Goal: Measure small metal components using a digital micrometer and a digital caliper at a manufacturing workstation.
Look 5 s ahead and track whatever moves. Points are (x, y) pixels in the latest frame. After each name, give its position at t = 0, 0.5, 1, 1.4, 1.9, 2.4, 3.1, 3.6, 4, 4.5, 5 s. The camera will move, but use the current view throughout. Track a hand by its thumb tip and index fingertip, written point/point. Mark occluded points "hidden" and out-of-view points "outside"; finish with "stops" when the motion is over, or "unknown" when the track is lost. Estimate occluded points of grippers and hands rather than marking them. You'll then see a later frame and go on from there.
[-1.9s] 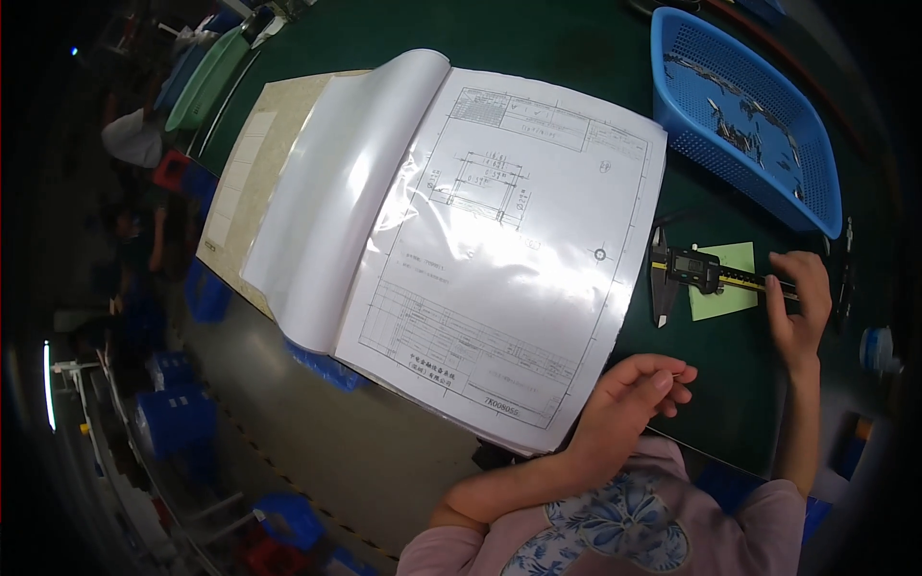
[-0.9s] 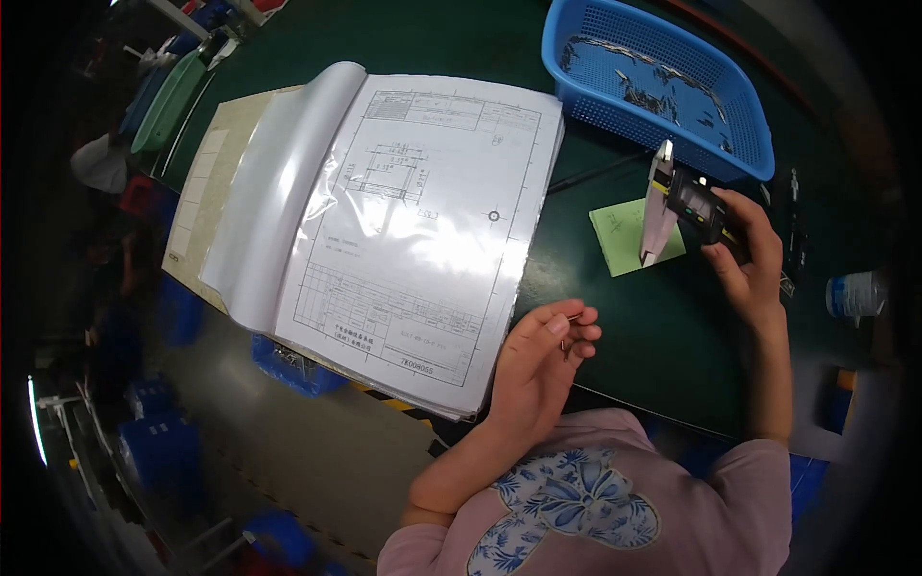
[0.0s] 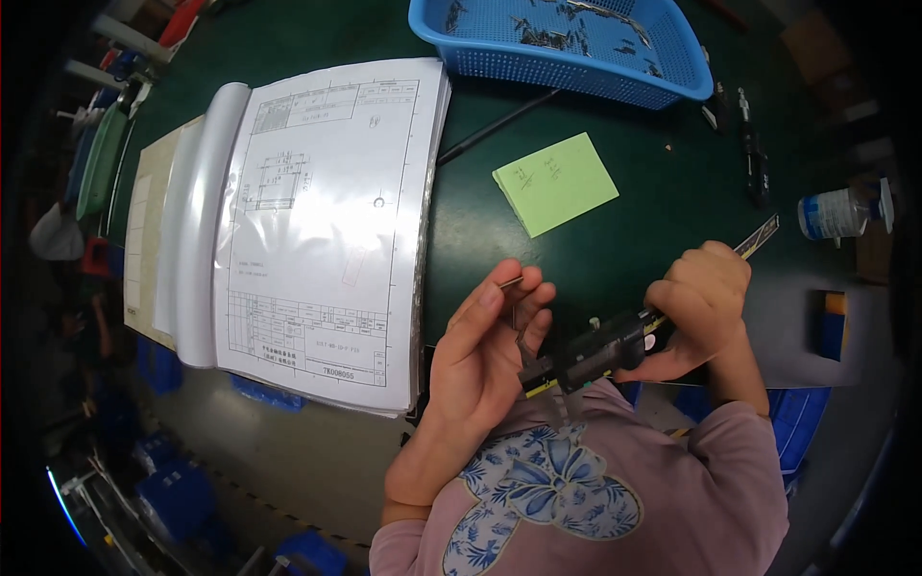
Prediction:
digital caliper: (617, 344) (612, 320) (610, 319) (613, 319) (610, 315) (609, 311) (575, 350) (564, 372) (572, 374) (586, 372) (615, 321)
few small metal pins: (510, 282) (510, 301) (514, 301) (515, 303) (511, 301) (508, 299) (536, 315) (557, 309) (572, 304) (559, 304) (544, 304)
right hand: (617, 357)/(678, 310) (618, 335)/(671, 284) (620, 335)/(665, 281) (624, 335)/(661, 279) (625, 333)/(655, 281) (623, 331)/(654, 284) (597, 341)/(618, 299) (579, 312)/(578, 300) (588, 304)/(590, 295) (597, 297)/(610, 286) (614, 308)/(640, 268)

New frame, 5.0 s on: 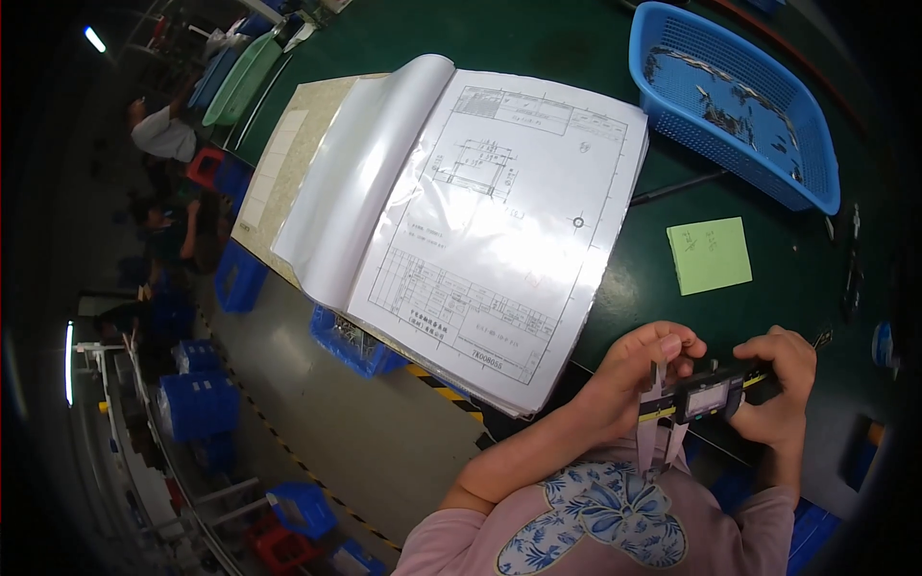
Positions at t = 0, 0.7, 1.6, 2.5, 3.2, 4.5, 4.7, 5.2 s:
digital caliper: (719, 392) (707, 384) (702, 385) (698, 391) (714, 384) (690, 387) stops
few small metal pins: (664, 360) (644, 338) hidden (633, 345) (657, 344) (625, 337) stops
left hand: (672, 342)/(693, 341) (613, 331)/(640, 325) unknown
right hand: (716, 381)/(748, 353) (721, 404)/(745, 355) (718, 405)/(743, 357) (728, 405)/(737, 361) (731, 403)/(739, 356) (712, 400)/(754, 372) (711, 399)/(753, 369) (719, 402)/(749, 368)

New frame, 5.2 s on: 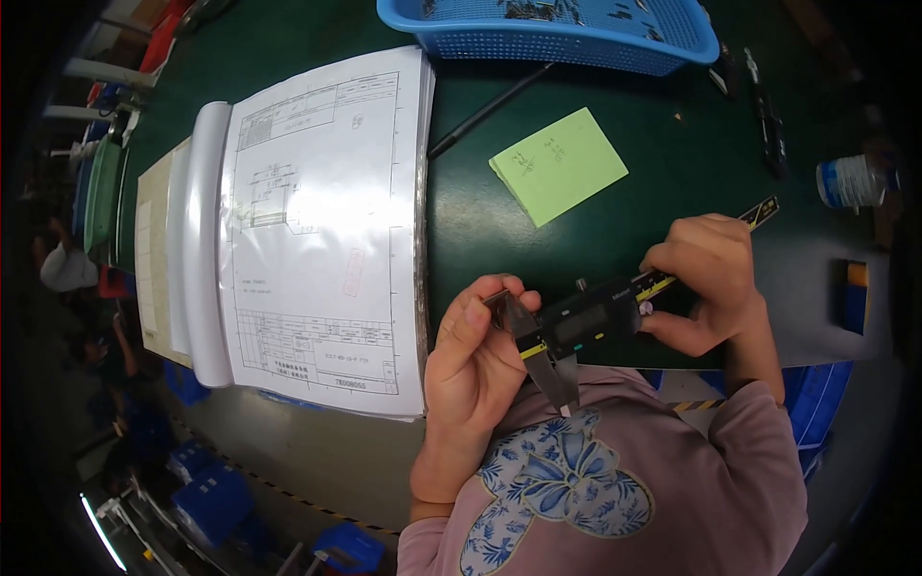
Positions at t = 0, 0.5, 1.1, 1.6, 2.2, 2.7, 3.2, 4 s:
digital caliper: (601, 312) (596, 313) (593, 331) (597, 324) (595, 319) (611, 305) (613, 294) (598, 308)
few small metal pins: (494, 295) (487, 297) (501, 309) (502, 304) (498, 294) (516, 286) (523, 277) (488, 289)
left hand: (460, 313)/(487, 281) (456, 311)/(478, 284) (469, 319)/(491, 291) (477, 310)/(493, 286) (480, 312)/(484, 278) (494, 302)/(508, 271) (497, 294)/(507, 262) (465, 306)/(481, 270)
right hand: (645, 317)/(668, 268) (644, 316)/(666, 270) (632, 332)/(668, 277) (634, 327)/(671, 273) (634, 321)/(669, 270) (633, 312)/(674, 266) (633, 305)/(675, 255) (632, 314)/(667, 265)

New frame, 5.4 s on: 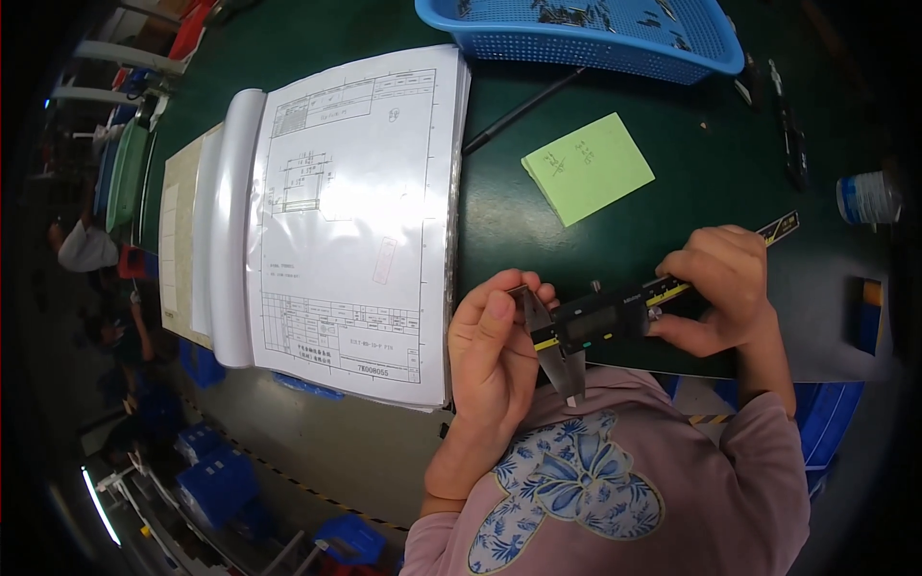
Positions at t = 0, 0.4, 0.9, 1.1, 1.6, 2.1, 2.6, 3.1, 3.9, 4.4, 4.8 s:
few small metal pins: hidden (514, 290) (514, 293) (515, 294) (517, 292) (518, 290) (534, 286) (532, 289) (527, 290) (521, 292) (520, 292)

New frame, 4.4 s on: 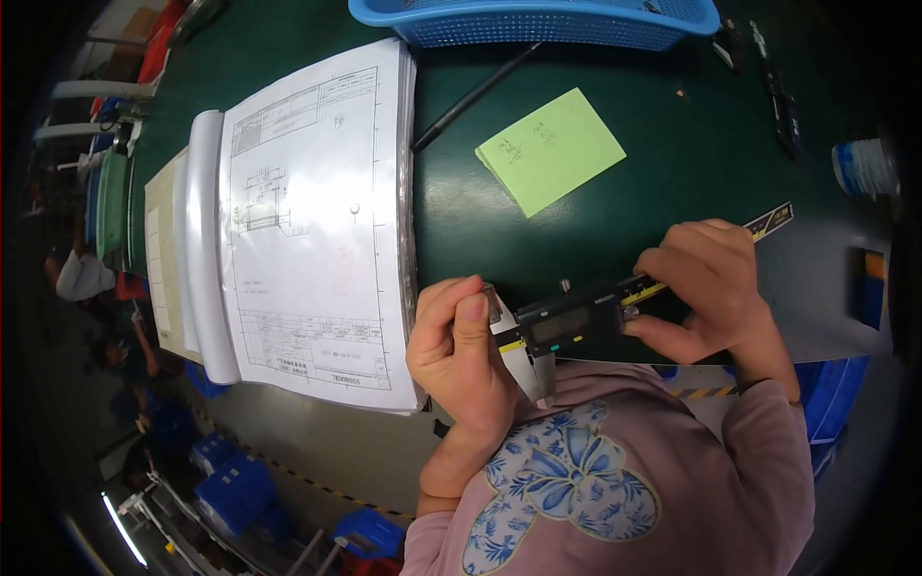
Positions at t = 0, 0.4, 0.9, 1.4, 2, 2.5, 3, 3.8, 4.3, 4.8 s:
digital caliper: (585, 315) (583, 315) (587, 315) (585, 318) (622, 295) (627, 251) (588, 301) (615, 264) (594, 172) (581, 267)
few small metal pins: (486, 288) (484, 288) (489, 288) (483, 291) (497, 289) (374, 289) hidden hidden hidden hidden
left hand: (477, 298)/(476, 282) (475, 299)/(471, 280) (481, 299)/(478, 280) (477, 301)/(474, 282) (482, 301)/(484, 280) (345, 285)/(371, 279) outside outside (499, 260)/(495, 245) (530, 295)/(533, 274)
right hand: (638, 318)/(660, 267) (633, 322)/(661, 270) (629, 325)/(669, 273) (639, 320)/(658, 273) (639, 314)/(682, 259) (653, 270)/(687, 232) (625, 311)/(664, 278) (640, 288)/(675, 258) (641, 207)/(637, 178) (567, 270)/(593, 247)

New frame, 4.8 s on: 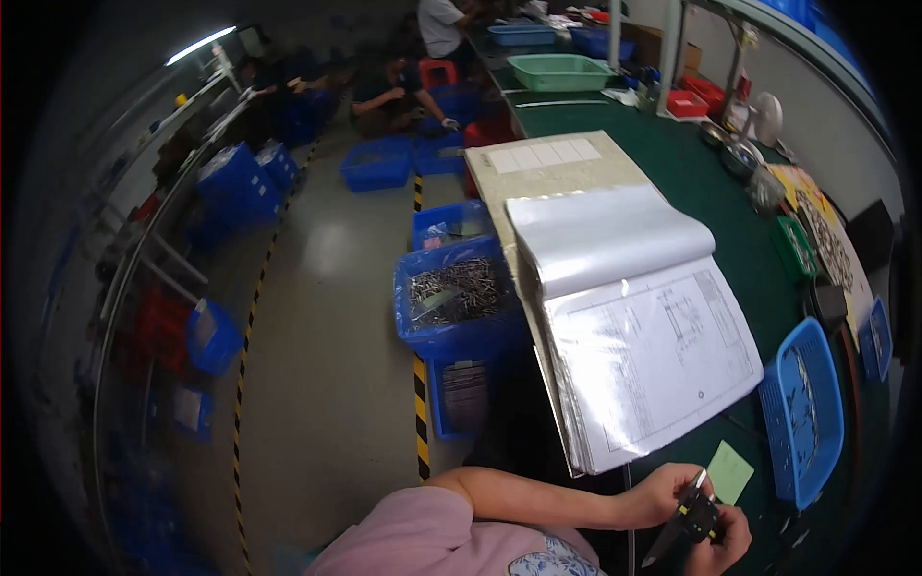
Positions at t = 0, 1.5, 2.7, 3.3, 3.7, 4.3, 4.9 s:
digital caliper: (702, 518) (668, 531) stops
left hand: (707, 505)/(704, 501) (678, 472)/(679, 471) stops
right hand: (698, 514)/(713, 517) (671, 550)/(697, 551) stops

